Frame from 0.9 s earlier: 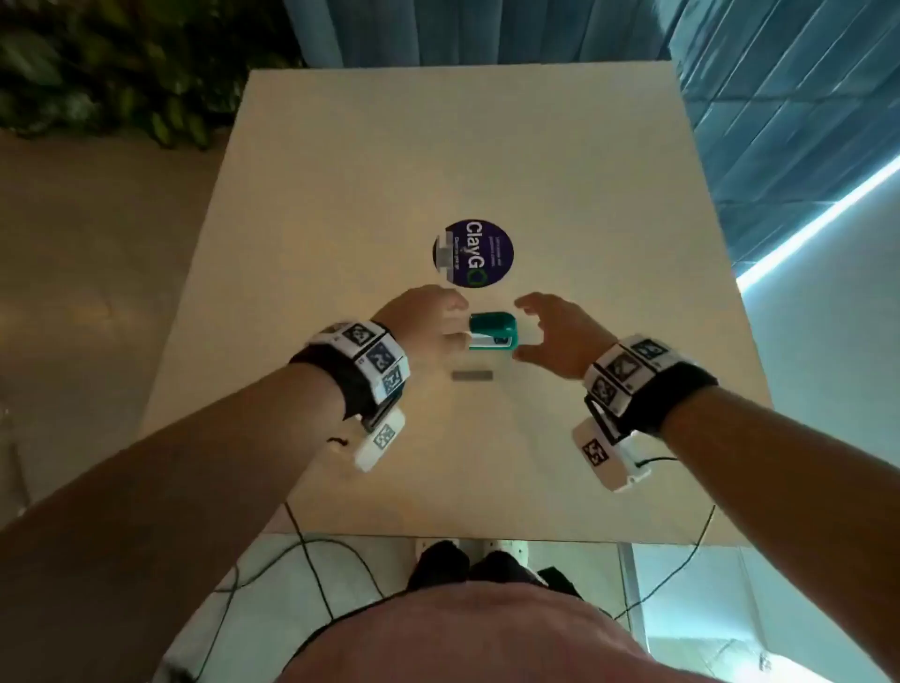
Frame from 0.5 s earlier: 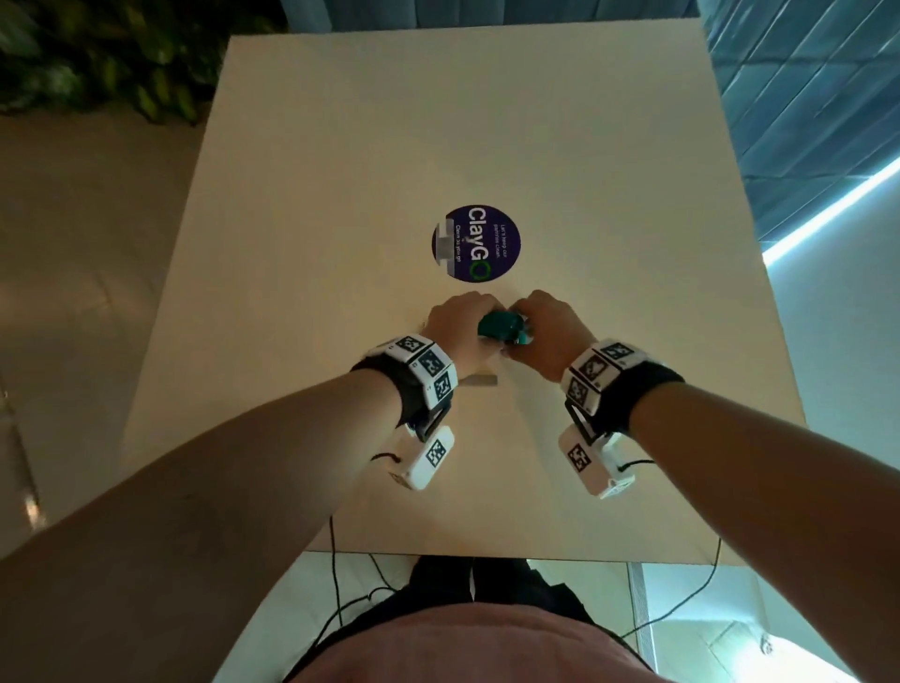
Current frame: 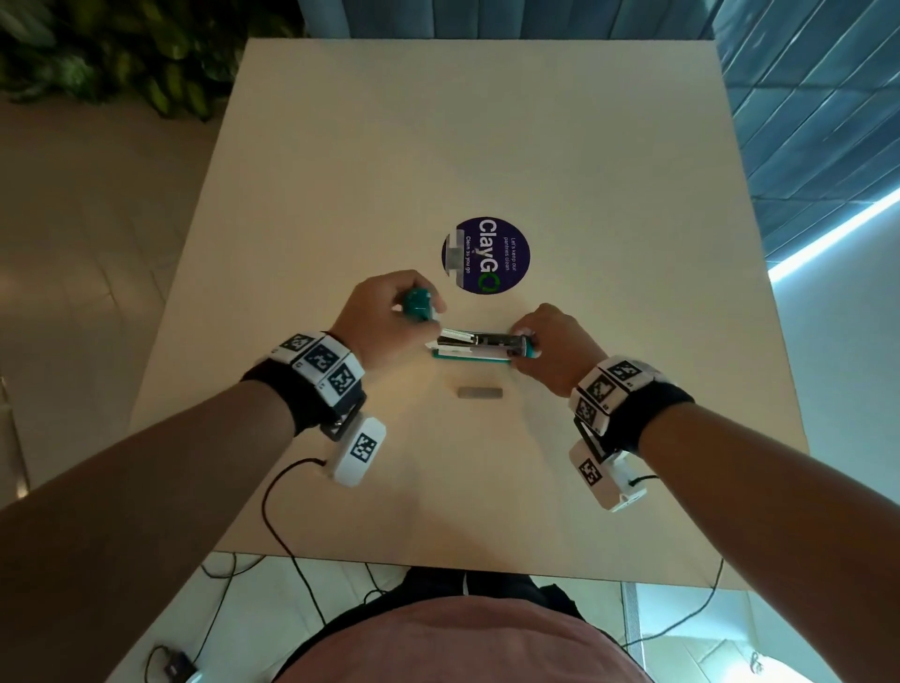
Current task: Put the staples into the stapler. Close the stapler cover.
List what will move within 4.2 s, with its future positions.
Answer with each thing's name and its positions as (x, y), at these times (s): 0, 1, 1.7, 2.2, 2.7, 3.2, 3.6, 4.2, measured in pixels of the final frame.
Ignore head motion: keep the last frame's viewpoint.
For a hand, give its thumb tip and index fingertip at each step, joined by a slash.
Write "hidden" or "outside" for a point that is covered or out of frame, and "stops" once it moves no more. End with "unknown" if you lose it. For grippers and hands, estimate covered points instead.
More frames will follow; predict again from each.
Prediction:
teal and white stapler: (470, 339) (454, 343) (455, 344) (455, 344) (455, 344) (456, 343) (452, 345) (475, 333)
strip of metal staples: (480, 393) (480, 393) (507, 348) (502, 341) (497, 342) (497, 340) hidden hidden
left hand: (434, 330)/(440, 312) (470, 357)/(473, 323) (471, 351)/(476, 330) (472, 351)/(477, 330) (472, 350)/(478, 330) (469, 352)/(476, 330) (391, 354)/(399, 338) (475, 339)/(475, 300)
right hand: (512, 362)/(509, 341) (500, 359)/(503, 322) (491, 349)/(492, 343) (489, 345)/(490, 339) (493, 341)/(479, 338) (496, 350)/(488, 327) (503, 345)/(495, 336) (505, 357)/(503, 334)

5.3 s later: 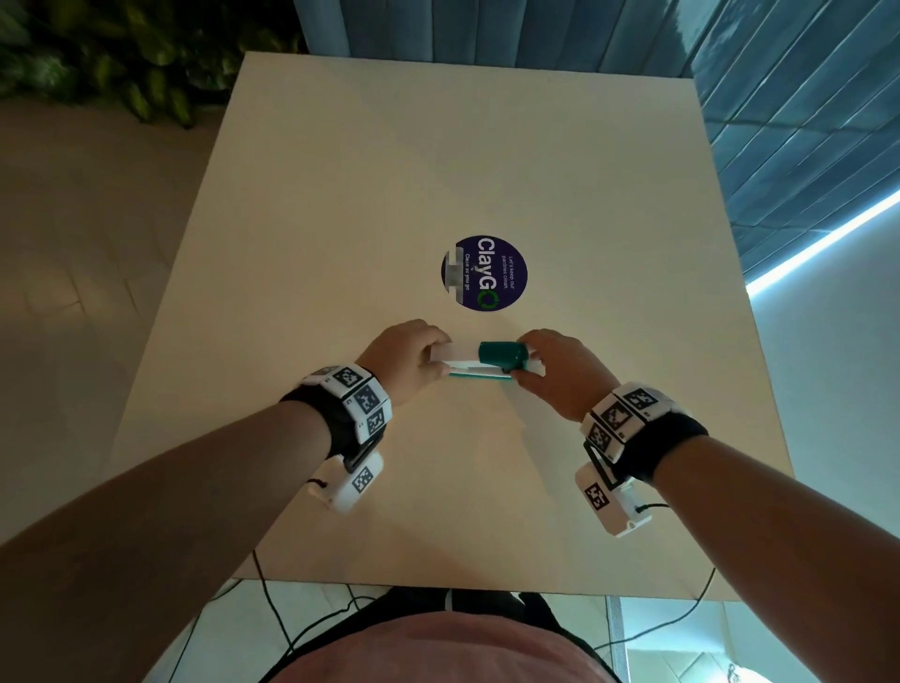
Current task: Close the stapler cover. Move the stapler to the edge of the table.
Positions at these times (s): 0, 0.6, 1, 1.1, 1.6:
teal and white stapler: (481, 359) (476, 304) (482, 279) (485, 260) (489, 148)
left hand: (446, 371)/(446, 347) (442, 316)/(441, 297) (452, 289)/(451, 270) (455, 267)/(455, 251) (465, 156)/(465, 140)
right hand: (514, 371)/(515, 348) (508, 309)/(505, 290) (507, 294)/(512, 266) (511, 275)/(517, 248) (514, 161)/(521, 140)

